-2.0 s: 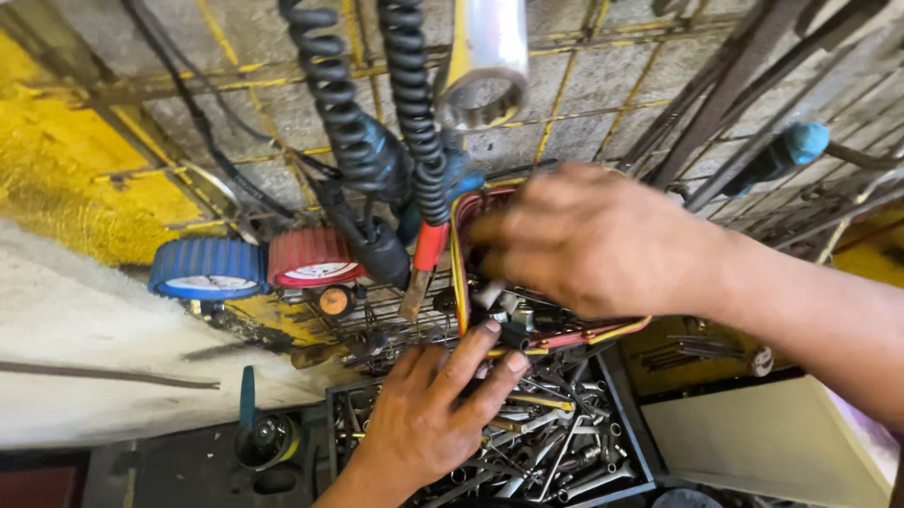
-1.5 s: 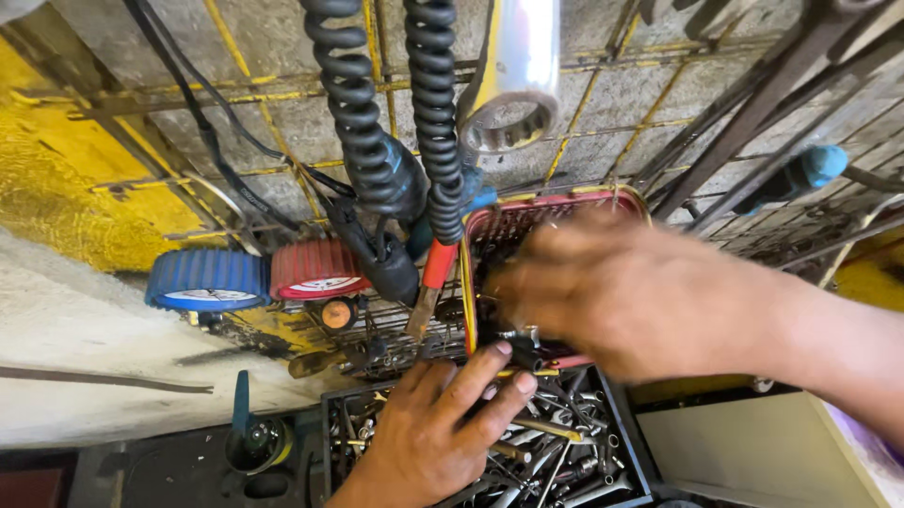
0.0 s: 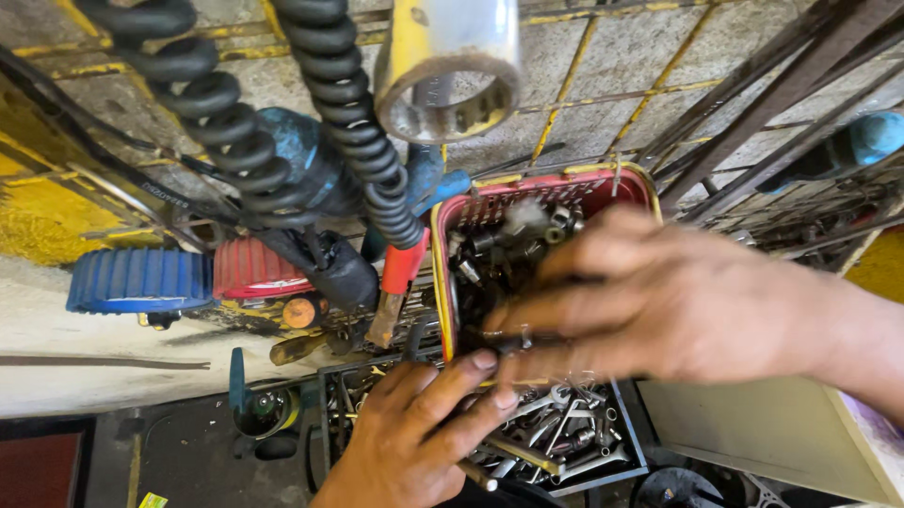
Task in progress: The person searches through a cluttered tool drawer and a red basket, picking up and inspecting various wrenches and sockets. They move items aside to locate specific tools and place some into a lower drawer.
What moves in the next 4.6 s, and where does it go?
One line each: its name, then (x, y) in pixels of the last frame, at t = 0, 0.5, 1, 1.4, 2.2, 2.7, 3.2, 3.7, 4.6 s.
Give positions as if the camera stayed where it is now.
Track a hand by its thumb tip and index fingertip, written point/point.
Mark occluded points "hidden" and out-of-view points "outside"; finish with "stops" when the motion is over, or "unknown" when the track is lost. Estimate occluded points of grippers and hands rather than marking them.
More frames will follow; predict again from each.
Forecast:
bunch of black-handled screwdrivers: (487, 454) (477, 458) (483, 465) (484, 465) (474, 466) (378, 475) (745, 239) (857, 338) (794, 341)
left hand: (468, 435)/(501, 399) (471, 421)/(489, 405) (467, 449)/(487, 409) (468, 438)/(481, 409) (467, 446)/(476, 417) (461, 483)/(432, 423) (748, 333)/(664, 200) (564, 414)/(511, 339) (604, 319)/(595, 288)
right hand: (598, 362)/(516, 367) (548, 344)/(507, 284) (591, 313)/(554, 286) (552, 285)/(490, 222) (637, 311)/(559, 276) (609, 354)/(585, 254) (693, 315)/(714, 247) (793, 361)/(781, 293) (731, 374)/(729, 354)

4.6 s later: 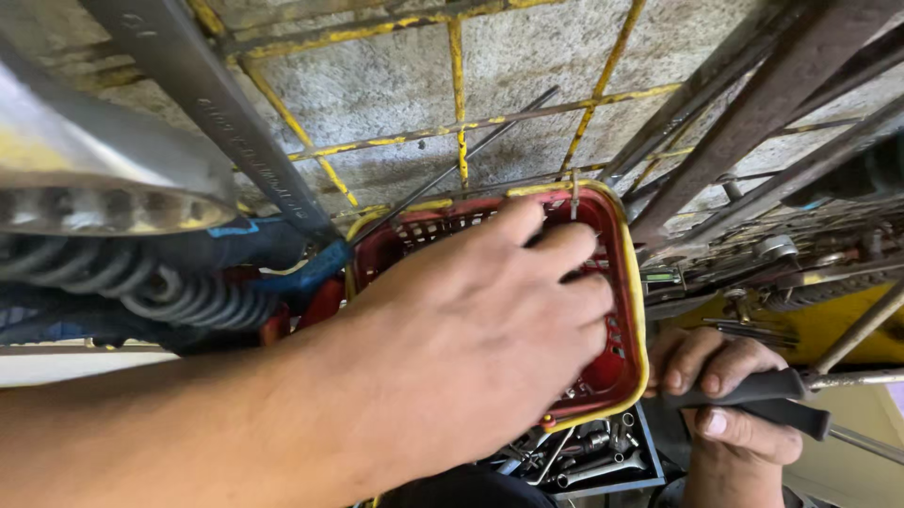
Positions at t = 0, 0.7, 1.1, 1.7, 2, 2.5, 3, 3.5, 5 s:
bunch of black-handled screwdrivers: (791, 395) (836, 398) (751, 401) (723, 400) (718, 398) (575, 387) (422, 437) (323, 507) outside
long blue-handled screwdriver: (346, 248) (346, 248) (346, 248) (346, 248) (346, 248) (346, 248) (346, 248) (305, 437) (329, 201)
left hand: (532, 379)/(528, 340) (537, 371)/(539, 320) (488, 381)/(471, 340) (470, 384)/(460, 348) (468, 378)/(467, 342) (456, 368)/(475, 325) (507, 398)/(500, 345) (522, 425)/(525, 350) (296, 292)/(284, 272)
right hand: (712, 426)/(711, 402) (729, 411)/(715, 383) (645, 397)/(643, 372) (628, 409)/(619, 383) (625, 405)/(617, 382) (538, 395)/(533, 386) (390, 434)/(385, 421) (304, 498)/(297, 492) outside/(550, 493)

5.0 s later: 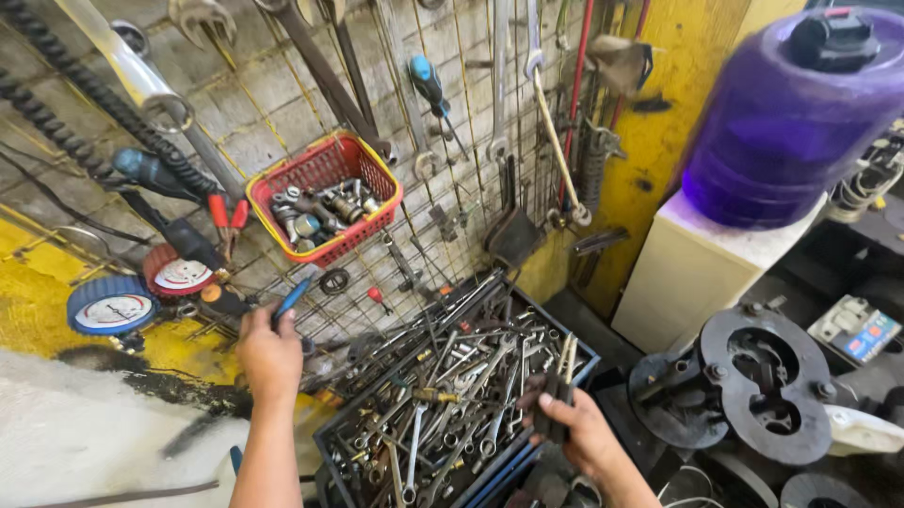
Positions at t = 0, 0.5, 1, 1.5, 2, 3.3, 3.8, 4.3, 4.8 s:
bunch of black-handled screwdrivers: (559, 388) (609, 393) (665, 477) outside outside outside stops
long blue-handled screwdriver: (298, 291) (294, 319) (294, 319) hidden hidden hidden hidden hidden hidden
left hand: (288, 315)/(278, 307) (329, 354)/(300, 337) (565, 485)/(554, 455) outside outside (470, 503)/(462, 501) unknown
right hand: (545, 400)/(532, 387) (599, 403)/(582, 375) (642, 469)/(642, 494) outside outside outside outside outside outside

